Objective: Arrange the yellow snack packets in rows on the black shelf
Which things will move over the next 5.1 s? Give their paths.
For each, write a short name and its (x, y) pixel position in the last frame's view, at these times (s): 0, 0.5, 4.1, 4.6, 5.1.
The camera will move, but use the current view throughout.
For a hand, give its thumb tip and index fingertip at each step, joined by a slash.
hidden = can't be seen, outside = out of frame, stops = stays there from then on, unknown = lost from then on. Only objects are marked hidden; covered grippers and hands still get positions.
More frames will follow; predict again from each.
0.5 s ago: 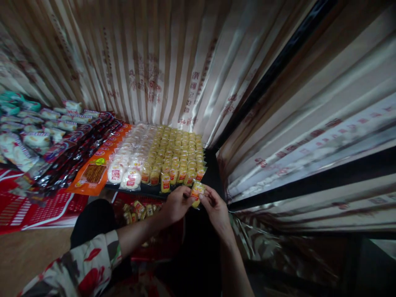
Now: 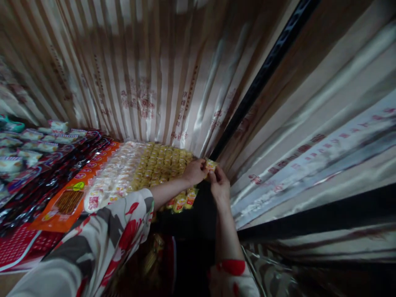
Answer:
yellow snack packet: (210, 166) (201, 160) (194, 159) stops
right hand: (211, 171)/(212, 165) (202, 162)/(203, 159) (121, 234)/(117, 243) unknown

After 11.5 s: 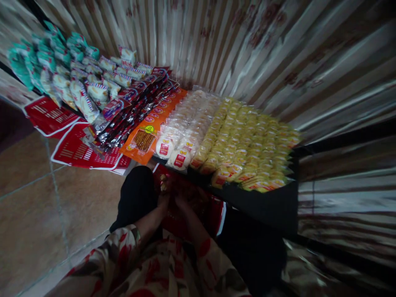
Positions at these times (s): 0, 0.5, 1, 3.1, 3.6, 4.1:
yellow snack packet: hidden (186, 201) (229, 207) hidden hidden (296, 150)

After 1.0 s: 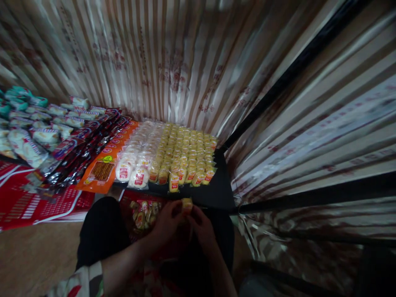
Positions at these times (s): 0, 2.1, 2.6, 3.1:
yellow snack packet: (187, 205) hidden hidden (215, 149)
left hand: (183, 214)/(186, 203) (228, 161)/(229, 156) unknown

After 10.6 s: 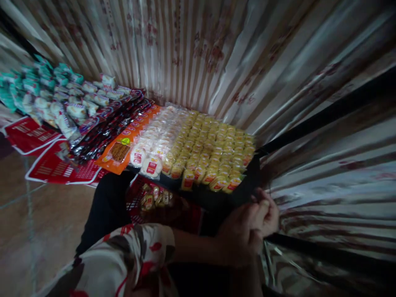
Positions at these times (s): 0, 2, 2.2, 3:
yellow snack packet: hidden hidden (174, 216) (218, 213)
left hand: (256, 231)/(257, 206) (164, 206)/(162, 208) (172, 212)/(172, 213) (214, 226)/(212, 213)
right hand: (265, 203)/(259, 191) (170, 215)/(168, 204) (181, 225)/(176, 210) (230, 213)/(230, 202)

